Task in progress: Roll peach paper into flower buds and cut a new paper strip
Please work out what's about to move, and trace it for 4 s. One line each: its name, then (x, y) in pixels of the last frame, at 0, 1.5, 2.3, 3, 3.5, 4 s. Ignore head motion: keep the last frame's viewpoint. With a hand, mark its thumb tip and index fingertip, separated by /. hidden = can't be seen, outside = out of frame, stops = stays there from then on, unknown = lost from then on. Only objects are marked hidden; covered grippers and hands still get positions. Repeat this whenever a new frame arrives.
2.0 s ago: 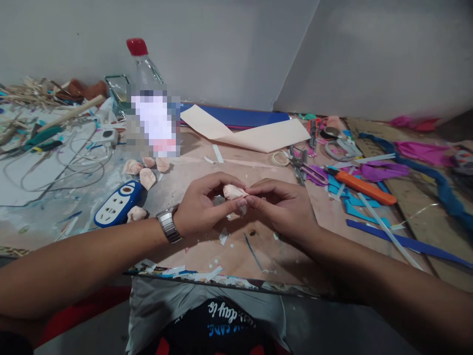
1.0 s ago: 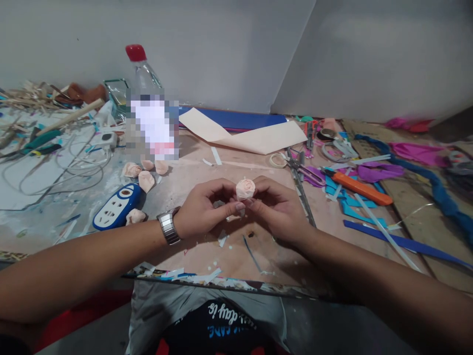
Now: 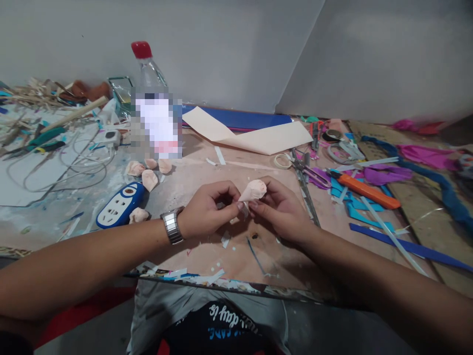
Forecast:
peach paper flower bud: (253, 190) (263, 198) stops
left hand: (247, 206)/(238, 207) (247, 204)/(249, 200) (247, 206)/(245, 195) stops

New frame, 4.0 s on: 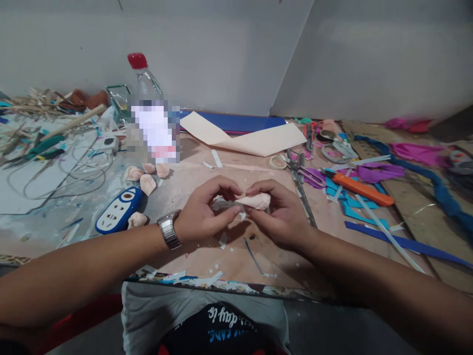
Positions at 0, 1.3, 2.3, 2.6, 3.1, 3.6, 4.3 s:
left hand: (239, 208)/(240, 195) (239, 203)/(240, 199) (239, 206)/(239, 203) (239, 208)/(239, 205) (238, 209)/(239, 203) (235, 201)/(236, 200) (236, 204)/(235, 205)

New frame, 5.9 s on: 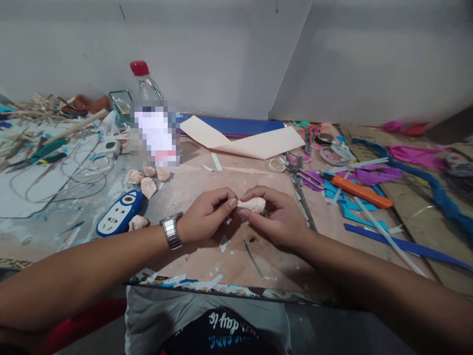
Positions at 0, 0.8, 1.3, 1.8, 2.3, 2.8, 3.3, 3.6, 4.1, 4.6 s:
peach paper flower bud: (253, 205) (239, 188) (167, 168) (137, 177) (136, 176) (131, 178) (134, 173) stops
long peach paper sheet: (242, 146) (242, 146) (242, 146) (242, 146) (242, 146) (242, 146) (234, 142) (237, 152) (250, 162) (236, 195)
left hand: (240, 200)/(234, 212) (237, 192)/(231, 206) (240, 227)/(237, 235) (240, 230)/(238, 237) (244, 234)/(243, 238) (242, 235)/(246, 238) (226, 179)/(227, 199) (203, 164)/(211, 168) (186, 161)/(205, 165) (201, 159)/(223, 169)
right hand: (241, 210)/(241, 201) (234, 200)/(238, 196) (181, 176)/(185, 178) (155, 182)/(162, 186) (147, 186)/(160, 190) (144, 191)/(148, 190) (222, 150)/(216, 138) (241, 154)/(237, 155) (270, 158)/(280, 162) (264, 182)/(252, 189)

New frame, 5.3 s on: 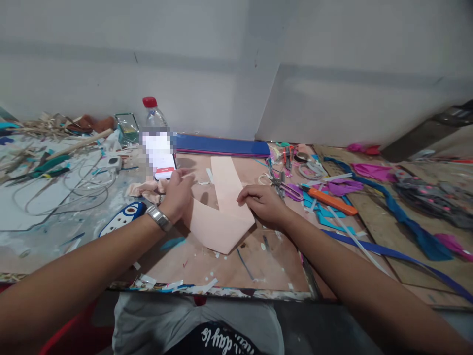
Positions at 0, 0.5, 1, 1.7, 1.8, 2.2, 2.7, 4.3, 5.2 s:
long peach paper sheet: (229, 217) (229, 218) (228, 221) (233, 213) (233, 213) (233, 213) (232, 202) (229, 205) (234, 215)
left hand: (193, 175)/(191, 171) (162, 171)/(159, 172) (141, 125)/(139, 130) (135, 48)/(156, 64) (133, 49)/(165, 68) (152, 69)/(163, 84) (208, 49)/(234, 64) (209, 181)/(210, 204) (224, 205)/(220, 233)
right hand: (248, 200)/(238, 203) (248, 201)/(238, 205) (247, 199)/(238, 203) (157, 244)/(150, 251) (164, 238)/(157, 252) (226, 181)/(219, 182) (198, 240)/(196, 220) (246, 206)/(239, 215) (241, 209)/(252, 218)

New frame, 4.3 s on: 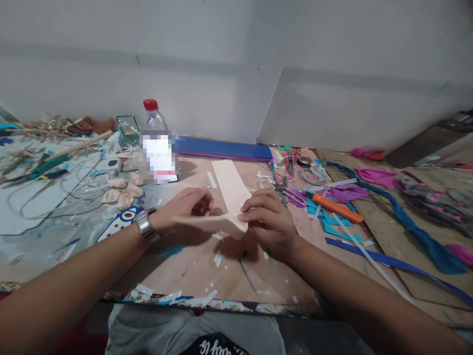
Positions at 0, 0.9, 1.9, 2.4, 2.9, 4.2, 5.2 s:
long peach paper sheet: (231, 212) (236, 222) (232, 229) (226, 227) (228, 229) (228, 228) (234, 233)
left hand: (210, 186)/(210, 210) (226, 211)/(220, 241) (236, 242)/(229, 247) (225, 211)/(221, 205) (222, 207)/(226, 221) (222, 209)/(222, 209) (211, 201)/(211, 181)
right hand: (249, 213)/(241, 222) (243, 216)/(255, 226) (228, 217)/(234, 218) (233, 219)/(235, 217) (231, 213)/(237, 194) (221, 241)/(213, 229) (253, 197)/(250, 195)

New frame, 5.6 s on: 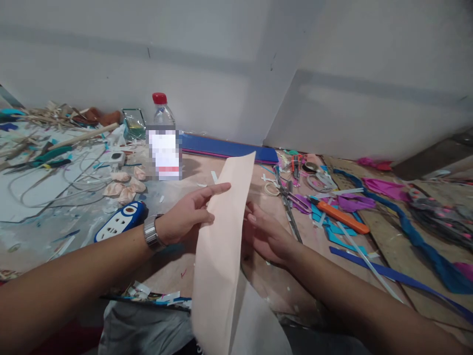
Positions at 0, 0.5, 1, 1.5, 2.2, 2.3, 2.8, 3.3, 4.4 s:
long peach paper sheet: (223, 242) (225, 236) (237, 237) (241, 226) (221, 187) (226, 190) (219, 195) (218, 196) (212, 189)
pink thread snips: (297, 201) (297, 201) (297, 201) (297, 201) (297, 201) (297, 201) (297, 201) (297, 205) (220, 266)
left hand: (217, 224)/(232, 188) (214, 204)/(217, 173) (221, 208)/(222, 187) (215, 199)/(214, 174) (204, 197)/(204, 163) (205, 201)/(206, 171) (207, 204)/(204, 181) (200, 205)/(207, 180) (207, 197)/(203, 179)
right hand: (246, 215)/(234, 198) (250, 208)/(257, 203) (249, 199)/(252, 180) (248, 179)/(251, 160) (241, 159)/(246, 138) (241, 160)/(247, 141) (244, 166)/(242, 155) (283, 185)/(281, 184) (231, 226)/(219, 225)

